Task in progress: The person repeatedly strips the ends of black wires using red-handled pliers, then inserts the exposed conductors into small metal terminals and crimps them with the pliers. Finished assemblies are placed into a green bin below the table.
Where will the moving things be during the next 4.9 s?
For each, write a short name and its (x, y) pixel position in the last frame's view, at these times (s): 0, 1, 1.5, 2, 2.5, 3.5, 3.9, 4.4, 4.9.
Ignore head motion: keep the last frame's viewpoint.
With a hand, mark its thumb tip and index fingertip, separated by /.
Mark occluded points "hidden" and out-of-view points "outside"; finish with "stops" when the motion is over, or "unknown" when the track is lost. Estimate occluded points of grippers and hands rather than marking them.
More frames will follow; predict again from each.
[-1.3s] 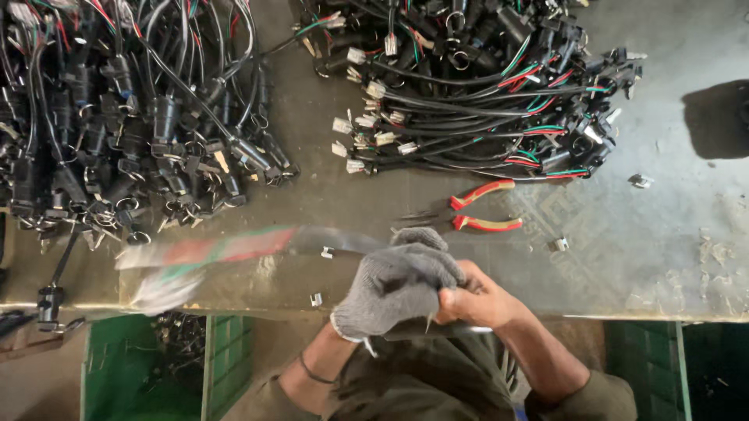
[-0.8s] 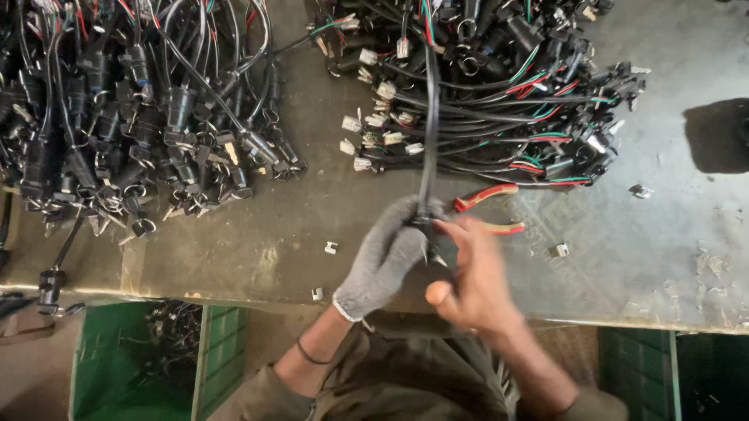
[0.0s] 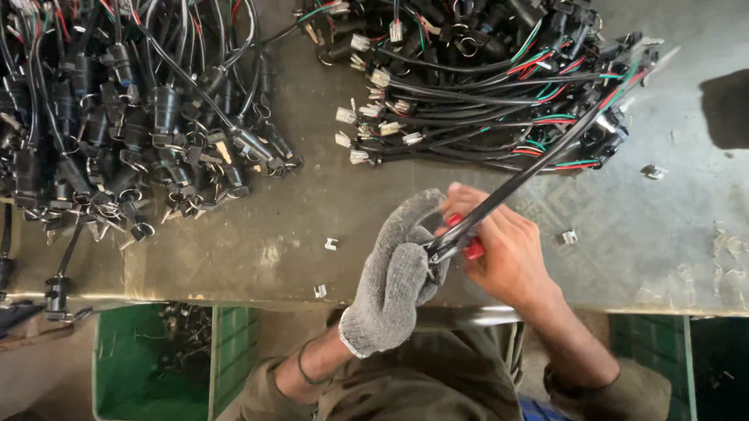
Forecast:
red-handled pliers: (460, 239) (453, 257) (447, 252) (443, 241) (464, 207) stops
black cable with key switch: (527, 173) (509, 171) (516, 169) (489, 162) (390, 140) (191, 95) stops
black cable with key switch: hidden hidden hidden hidden hidden (488, 241) (390, 210) (519, 143) (492, 102)
left hand: (420, 254)/(431, 222) (417, 263)/(411, 228) (422, 268)/(406, 212) (420, 265)/(405, 210) (332, 196)/(307, 170) (434, 257)/(452, 241) (399, 223)/(411, 209) (404, 226)/(412, 201) (423, 243)/(430, 228)
right hand: (463, 244)/(462, 225) (444, 267)/(457, 247) (439, 254)/(447, 241) (429, 248)/(448, 227) (513, 101)/(516, 90) (467, 289)/(453, 265) (439, 249)/(449, 244) (640, 169)/(615, 169) (562, 113)/(572, 112)

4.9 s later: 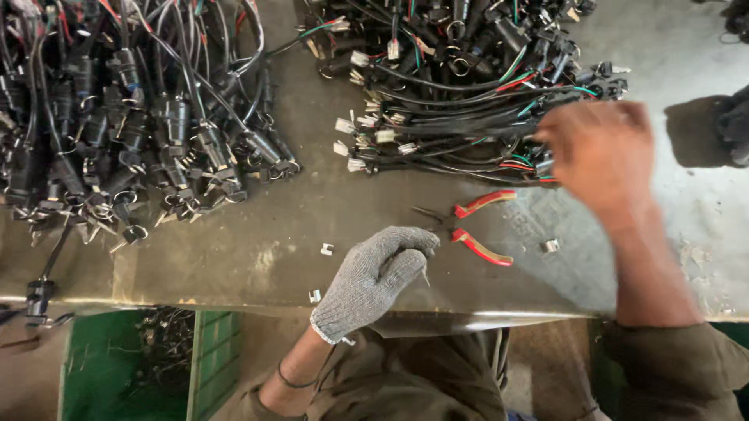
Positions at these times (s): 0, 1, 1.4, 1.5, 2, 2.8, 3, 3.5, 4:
black cable with key switch: hidden (400, 264) (433, 223) (370, 199) (526, 278) (341, 254) (335, 242) (376, 190) (419, 162)
left hand: (421, 254)/(428, 240) (432, 258)/(433, 257) (410, 250)/(411, 214) (423, 256)/(428, 235) (474, 311)/(477, 295) (419, 264)/(408, 240) (435, 263)/(428, 232) (436, 259)/(428, 210) (440, 260)/(435, 223)
right hand: (550, 134)/(560, 134) (446, 309)/(438, 295) (441, 257)/(445, 246) (486, 253)/(473, 235) (682, 245)/(631, 262) (447, 253)/(439, 226) (447, 261)/(445, 231) (440, 270)/(445, 238) (454, 254)/(437, 248)

